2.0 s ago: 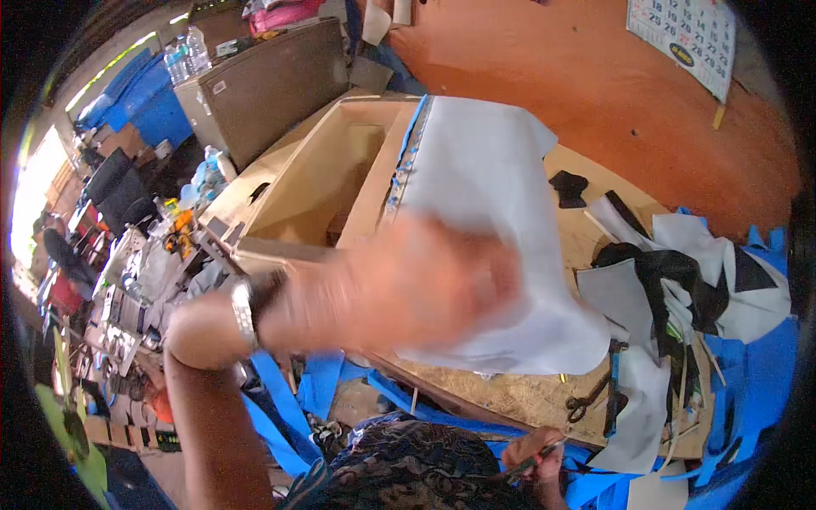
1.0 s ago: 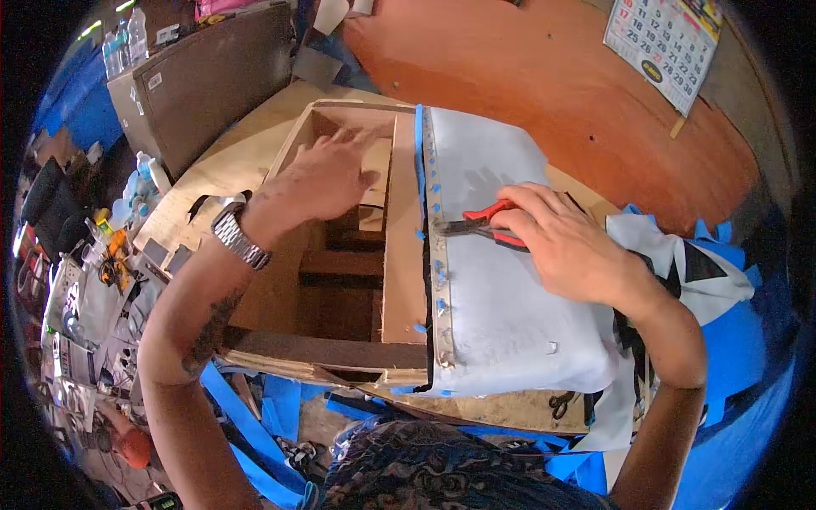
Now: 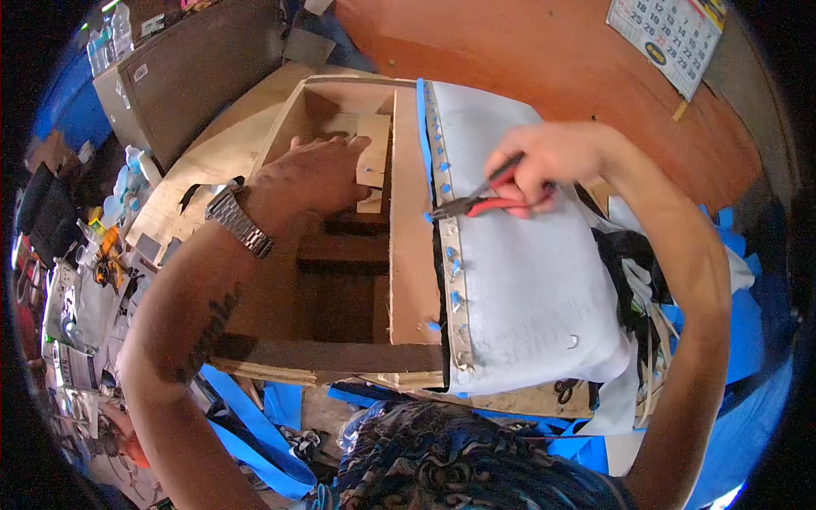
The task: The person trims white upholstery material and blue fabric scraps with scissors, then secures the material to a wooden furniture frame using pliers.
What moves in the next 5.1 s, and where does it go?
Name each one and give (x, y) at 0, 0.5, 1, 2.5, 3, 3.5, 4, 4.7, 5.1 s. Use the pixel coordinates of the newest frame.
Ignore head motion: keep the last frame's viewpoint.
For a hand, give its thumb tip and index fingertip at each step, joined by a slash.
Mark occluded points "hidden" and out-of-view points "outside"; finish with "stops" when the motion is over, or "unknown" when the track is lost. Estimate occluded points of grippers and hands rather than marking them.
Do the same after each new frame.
red-handled cutting pliers: (482, 199) (500, 236) (499, 239) (488, 182) (507, 264) (509, 284) (519, 284) (507, 260) (513, 291)
wooden furniture frame with white upholstery: (414, 236) (416, 239) (417, 237) (415, 235) (412, 239) (420, 239) (433, 236) (427, 238) (426, 242)
left hand: (363, 182)/(360, 145) (361, 194)/(357, 149) (363, 195)/(347, 155) (353, 163)/(347, 160) (346, 178)/(349, 162) (356, 197)/(348, 162) (358, 193)/(355, 169) (353, 202)/(351, 175) (354, 199)/(355, 171)
right hand: (528, 208)/(515, 214) (552, 239)/(530, 227) (544, 251)/(527, 243) (544, 196)/(530, 189) (543, 276)/(536, 255) (544, 295)/(545, 276) (550, 302)/(550, 275) (539, 263)/(537, 243) (553, 297)/(552, 277)

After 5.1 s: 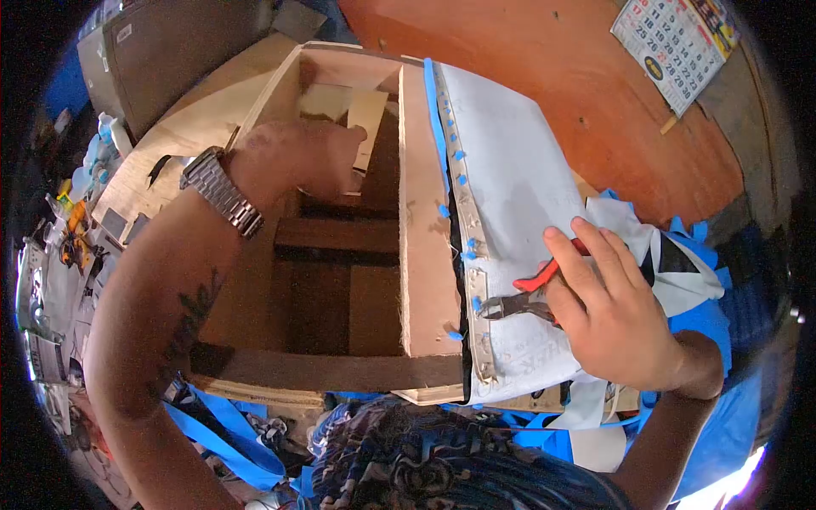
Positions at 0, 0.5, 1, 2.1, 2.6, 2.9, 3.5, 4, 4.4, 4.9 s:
red-handled cutting pliers: (525, 296) (518, 296) (526, 294) (501, 260) (513, 238) (519, 293) (521, 304) (516, 337) (541, 355) (532, 378)
wooden furniture frame with white upholstery: (418, 232) (417, 231) (416, 233) (405, 223) (402, 224) (401, 225) (409, 225) (411, 226) (419, 234) (409, 249)
short piece of stapled tack strip: (481, 326) (481, 326) (481, 326) (481, 326) (481, 326) (481, 326) (481, 326) (479, 321) (495, 312) (503, 322)
left hand: (347, 181)/(350, 149) (353, 183)/(355, 148) (354, 185)/(358, 150) (366, 189)/(359, 149) (354, 188)/(346, 154) (353, 198)/(348, 161) (357, 195)/(354, 156) (360, 201)/(366, 167) (383, 181)/(391, 144) (517, 276)/(530, 244)
right hand: (566, 305)/(567, 285) (553, 309)/(561, 290) (563, 300)/(567, 281) (555, 269)/(547, 264) (562, 277)/(555, 258) (560, 320)/(555, 292) (578, 335)/(568, 310) (553, 393)/(559, 369) (563, 396)/(553, 391) (539, 438)/(532, 435)

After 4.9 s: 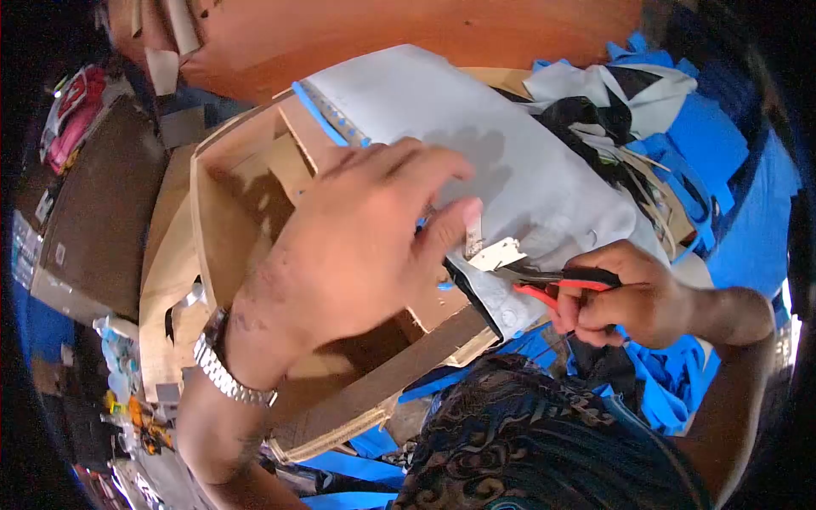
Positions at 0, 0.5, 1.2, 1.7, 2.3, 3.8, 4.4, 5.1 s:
red-handled cutting pliers: (551, 280) (674, 224) (546, 252) (543, 255) (551, 258) (155, 425) (339, 409) (496, 130)
wooden furniture frame with white upholstery: (408, 236) (408, 236) (408, 236) (408, 236) (408, 236) (393, 236) (449, 195) (518, 157)
long screwdriver: hidden hidden (562, 233) (558, 235) (557, 225) (615, 155) (596, 151) (659, 107)
short piece of stapled tack strip: (488, 251) (694, 227) hidden hidden hidden hidden hidden hidden
left hand: (459, 212)/(453, 177) (467, 262)/(472, 205) (527, 308)/(496, 260) (695, 288)/(692, 285) (534, 272)/(537, 252) (171, 423)/(134, 369) (403, 371)/(382, 355) (485, 152)/(486, 112)
right hand: (589, 331)/(580, 333) (660, 235)/(652, 226) (555, 269)/(551, 246) (563, 254)/(566, 237) (562, 238)/(559, 241) (615, 185)/(599, 177) (588, 142)/(589, 135) (667, 149)/(662, 127)

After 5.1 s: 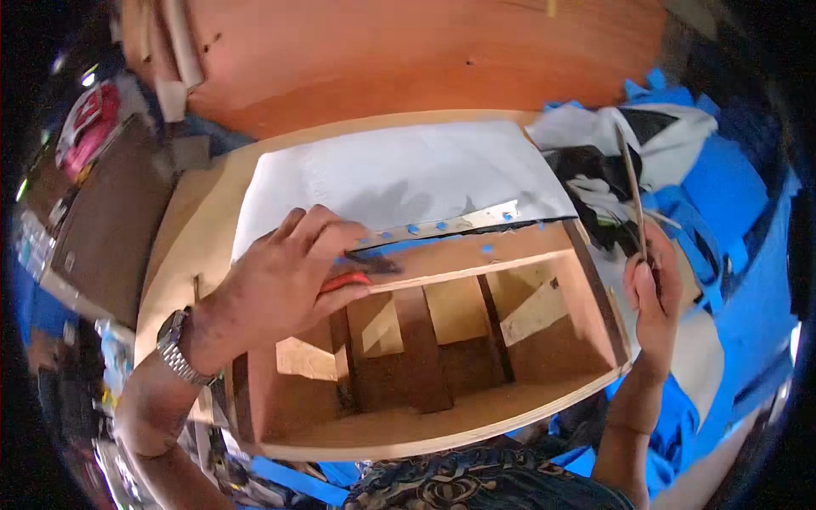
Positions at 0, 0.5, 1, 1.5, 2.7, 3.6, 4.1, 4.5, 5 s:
red-handled cutting pliers: (357, 272) (289, 130) (395, 290) (400, 269) (416, 263) stops
wooden furniture frame with white upholstery: (414, 280) (414, 288) (407, 304) (408, 295) stops
long screwdriver: (635, 207) (654, 391) (555, 346) (467, 325) (437, 284) (449, 291) (459, 298) (432, 264) (441, 295)
left hand: (346, 295)/(346, 251) (293, 136)/(294, 136) (385, 289)/(381, 253) (391, 291)/(401, 241) (410, 281)/(410, 241) (415, 281)/(414, 235) stops
right hand: (640, 264)/(642, 227) (591, 401)/(635, 386) (562, 356)/(578, 303) (509, 366)/(499, 329) (505, 339)/(489, 309) (480, 377)/(485, 317) (505, 369)/(500, 324) (503, 335)/(492, 296) (471, 390)/(479, 323)

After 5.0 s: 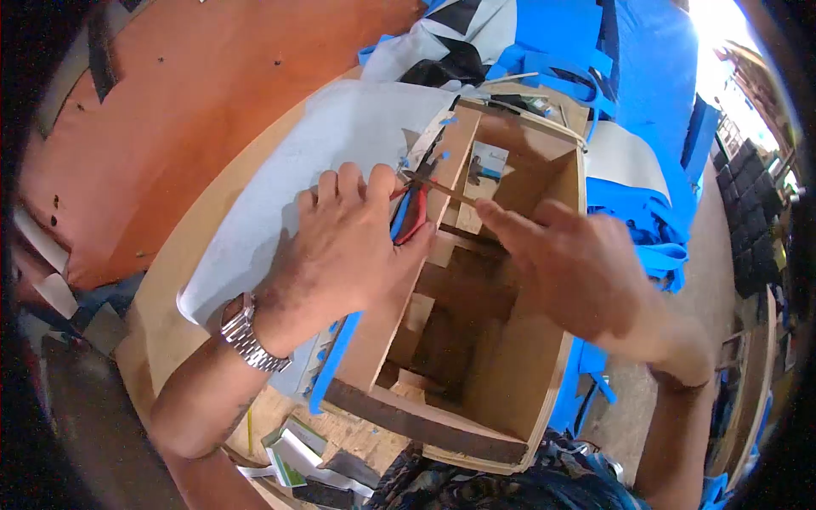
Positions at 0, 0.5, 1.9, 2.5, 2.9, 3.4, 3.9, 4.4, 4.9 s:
red-handled cutting pliers: (409, 207) (408, 205) (387, 219) (398, 228) (400, 230) (394, 235) (383, 258) stops
long screwdriver: (467, 200) (464, 200) (452, 204) (470, 197) (448, 184) (461, 233) (458, 224) (452, 208) (462, 223)
left hand: (411, 230)/(382, 193) (410, 226)/(385, 186) (387, 248)/(364, 208) (393, 255)/(372, 211) (397, 255)/(373, 213) (390, 267)/(365, 219) (383, 294)/(357, 241) stops
right hand: (532, 260)/(494, 211) (529, 266)/(492, 216) (525, 262)/(483, 213) (542, 224)/(506, 205) (527, 184)/(497, 182) (521, 302)/(488, 248) (539, 258)/(496, 233) (513, 239)/(470, 228) (543, 245)/(504, 222)

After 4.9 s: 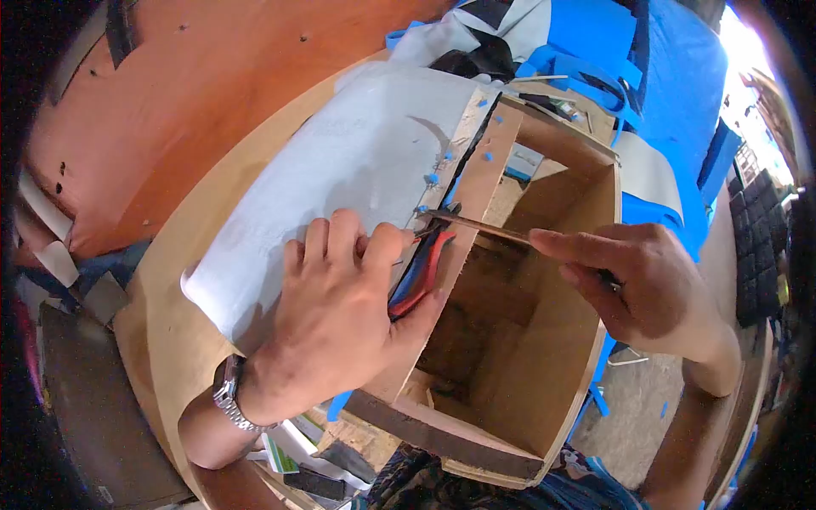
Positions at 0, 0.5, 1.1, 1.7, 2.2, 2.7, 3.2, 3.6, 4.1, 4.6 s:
red-handled cutting pliers: (423, 263) (421, 262) (422, 268) (423, 268) (417, 283) (420, 282) (419, 284) (411, 289) stops
long screwdriver: (507, 235) (487, 210) (503, 234) (492, 254) (496, 261) (499, 256) (490, 265) (490, 264) (494, 248) (489, 260)
left hand: (416, 299)/(393, 242) (412, 296)/(389, 239) (413, 305)/(394, 245) (414, 301)/(398, 246) (404, 319)/(393, 260) (404, 319)/(393, 259) (408, 317)/(391, 261) (401, 330)/(382, 269) stops
right hand: (587, 268)/(552, 240) (566, 207)/(515, 200) (586, 259)/(546, 243) (539, 322)/(516, 269) (570, 322)/(538, 274) (575, 310)/(536, 262) (542, 332)/(517, 270) (548, 322)/(516, 275) (585, 280)/(534, 252) (585, 307)/(530, 270)

